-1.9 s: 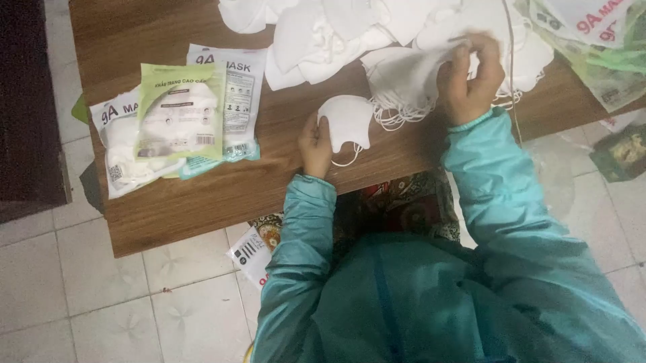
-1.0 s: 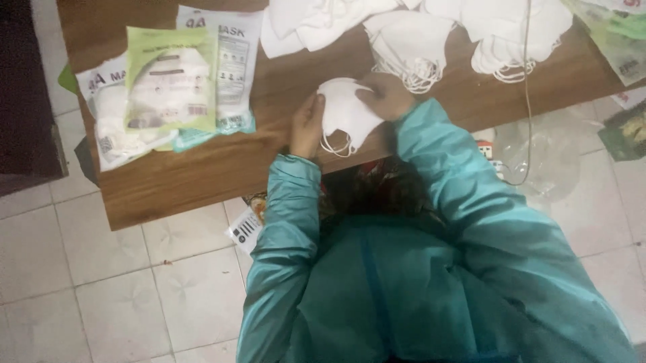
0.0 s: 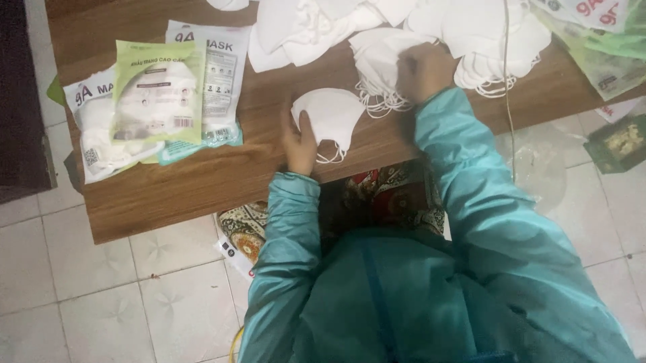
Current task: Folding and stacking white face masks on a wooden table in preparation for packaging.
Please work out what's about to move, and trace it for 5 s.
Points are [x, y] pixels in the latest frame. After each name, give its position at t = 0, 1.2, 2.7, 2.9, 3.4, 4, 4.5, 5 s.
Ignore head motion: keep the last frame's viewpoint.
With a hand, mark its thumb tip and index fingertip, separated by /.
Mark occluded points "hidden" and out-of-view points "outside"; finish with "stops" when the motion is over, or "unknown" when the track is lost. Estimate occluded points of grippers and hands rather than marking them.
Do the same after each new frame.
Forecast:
stack of white face masks: [329, 116] [332, 128] [327, 121] [325, 121] [333, 120] [325, 124] [331, 128] [339, 128]
white folded face mask: [384, 57] [339, 124] hidden hidden hidden hidden hidden hidden
white folded face mask: hidden [387, 57] [355, 86] [332, 118] hidden hidden hidden hidden
white folded face mask: hidden hidden hidden [386, 55] [387, 56] [350, 81] [340, 103] [348, 108]
left hand: [301, 112]/[288, 96] [307, 113]/[311, 107] [308, 114]/[312, 106] [308, 116]/[308, 110] [309, 115]/[292, 95] [310, 115]/[313, 108] [315, 117]/[312, 111] [317, 120]/[315, 112]
right hand: [406, 60]/[400, 67] [335, 149]/[335, 112] [367, 96]/[368, 91] [334, 122]/[338, 115] [380, 83]/[384, 83] [349, 108]/[343, 104] [346, 116]/[345, 107] [360, 97]/[362, 88]

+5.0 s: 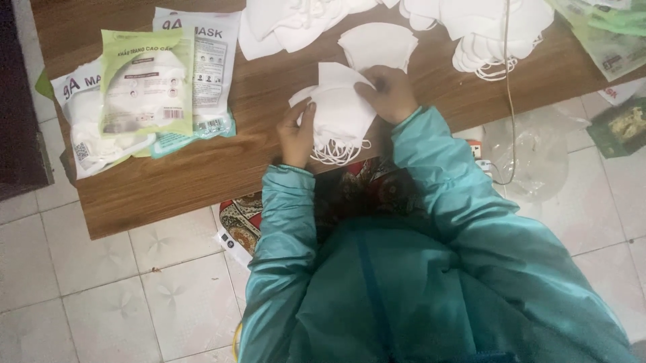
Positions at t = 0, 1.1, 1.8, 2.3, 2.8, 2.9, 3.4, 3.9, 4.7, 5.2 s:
white folded face mask: hidden [377, 60] [351, 68] [337, 76] [398, 36] [421, 26] hidden hidden hidden hidden
white folded face mask: hidden hidden hidden hidden hidden hidden hidden [353, 101] [370, 101] [414, 27]
right hand: [356, 83]/[358, 73] [401, 51]/[400, 41] [365, 70]/[365, 74] [353, 79]/[353, 76] [416, 31]/[419, 24] [443, 17]/[449, 5] [360, 93]/[357, 80] [359, 92]/[364, 76] [380, 91]/[384, 82] [415, 52]/[441, 21]

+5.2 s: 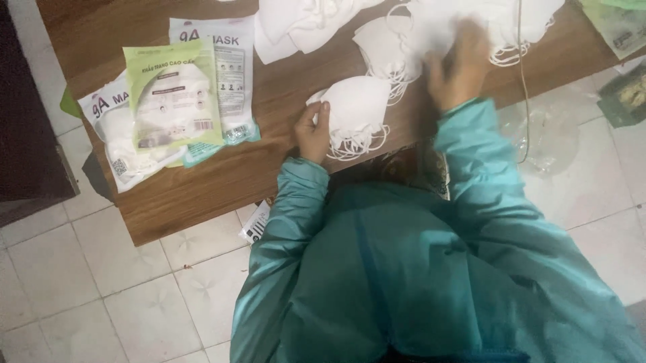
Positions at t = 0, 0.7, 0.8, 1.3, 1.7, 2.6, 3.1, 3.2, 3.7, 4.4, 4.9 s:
white folded face mask: [431, 28] [434, 32] [434, 32] [434, 32] [434, 32] [434, 32] [433, 23] [433, 19] [398, 107] [361, 113] hidden
right hand: [431, 51]/[457, 20] [385, 93]/[387, 81] [391, 85]/[392, 81] [376, 91]/[379, 80] [399, 83]/[391, 75] [436, 66]/[433, 53] [435, 61]/[433, 46] [439, 53]/[436, 46] [393, 71]/[386, 67] [388, 36]/[392, 36] [413, 43]/[406, 25]

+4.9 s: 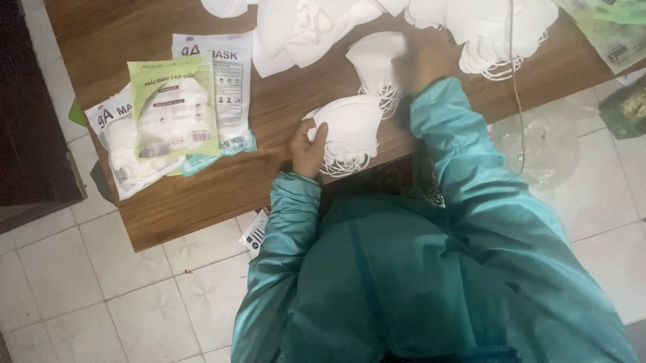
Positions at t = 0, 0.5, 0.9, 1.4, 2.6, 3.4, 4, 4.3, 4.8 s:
white folded face mask: [380, 56] [404, 78] [335, 122] [350, 120] hidden hidden hidden hidden hidden
white folded face mask: hidden hidden [388, 61] [378, 60] [345, 109] hidden hidden hidden hidden
left hand: [325, 127]/[323, 122] [326, 127]/[317, 113] [322, 124]/[325, 118] [322, 125]/[323, 120] [316, 117]/[320, 120] [320, 123]/[319, 121] [322, 123]/[320, 122] [322, 122]/[321, 119] [322, 115]/[320, 112]
right hand: [406, 57]/[400, 39] [425, 56]/[419, 28] [336, 118]/[336, 99] [388, 52]/[393, 39] [353, 115]/[350, 98] [397, 54]/[412, 32] [409, 63]/[446, 18] [418, 63]/[433, 27] [412, 67]/[415, 53]

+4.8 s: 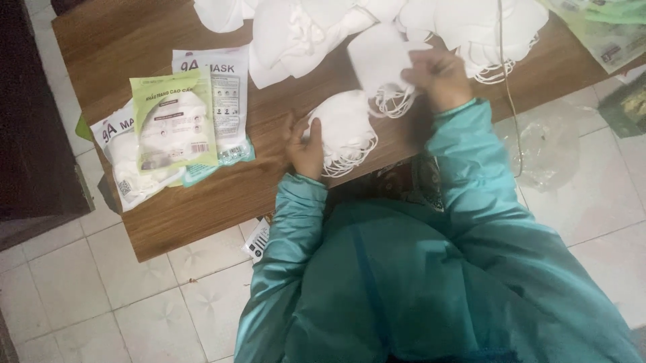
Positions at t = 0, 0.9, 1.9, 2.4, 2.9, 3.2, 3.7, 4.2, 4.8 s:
white folded face mask: [378, 57] [335, 110] hidden hidden hidden hidden hidden hidden hidden
white folded face mask: hidden [397, 64] [390, 75] [368, 88] [346, 120] hidden hidden hidden hidden
left hand: [317, 122]/[315, 119] [309, 119]/[309, 113] [318, 134]/[325, 121] [324, 129]/[324, 124] [317, 130]/[321, 129] [315, 131]/[311, 123] [319, 134]/[324, 124] [322, 135]/[324, 125] [324, 131]/[324, 125]
right hand: [402, 73]/[404, 58] [355, 116]/[359, 100] [419, 74]/[420, 60] [396, 81]/[409, 87] [389, 83]/[397, 72] [396, 86]/[415, 50] [402, 77]/[412, 44] [403, 67]/[417, 56] [400, 89]/[411, 90]

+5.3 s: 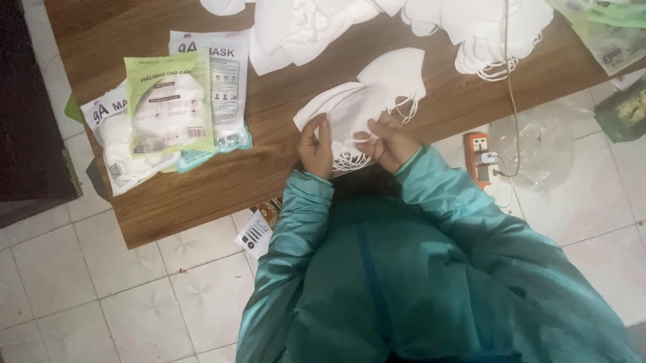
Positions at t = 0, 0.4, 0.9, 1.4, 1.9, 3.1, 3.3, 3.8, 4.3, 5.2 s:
stack of white face masks: [335, 118] [334, 117] [339, 119] [339, 118] [339, 118] [326, 102] [325, 100] [330, 102] stops
white folded face mask: [396, 73] [396, 73] [396, 73] [396, 73] [389, 71] [350, 95] [345, 100] [344, 108] [343, 112] hidden
white folded face mask: hidden hidden hidden hidden hidden [408, 64] [408, 64] [397, 70] [398, 61] [343, 112]
white folded face mask: hidden hidden hidden hidden hidden hidden hidden hidden [382, 87] [394, 70]
left hand: [325, 121]/[324, 115] [326, 122]/[324, 117] [325, 120]/[326, 121] [321, 122]/[323, 123] [322, 123]/[326, 124] [309, 107]/[314, 99] [318, 109]/[317, 100] [311, 111]/[314, 105] [314, 113]/[317, 109] [313, 114]/[312, 106]
right hand: [368, 120]/[372, 118] [359, 116]/[358, 112] [364, 113]/[363, 111] [384, 88]/[396, 78] [406, 75]/[422, 50] [371, 87]/[372, 86] [366, 94]/[365, 94] [410, 73]/[433, 34] [419, 61]/[425, 67] [403, 72]/[411, 64]

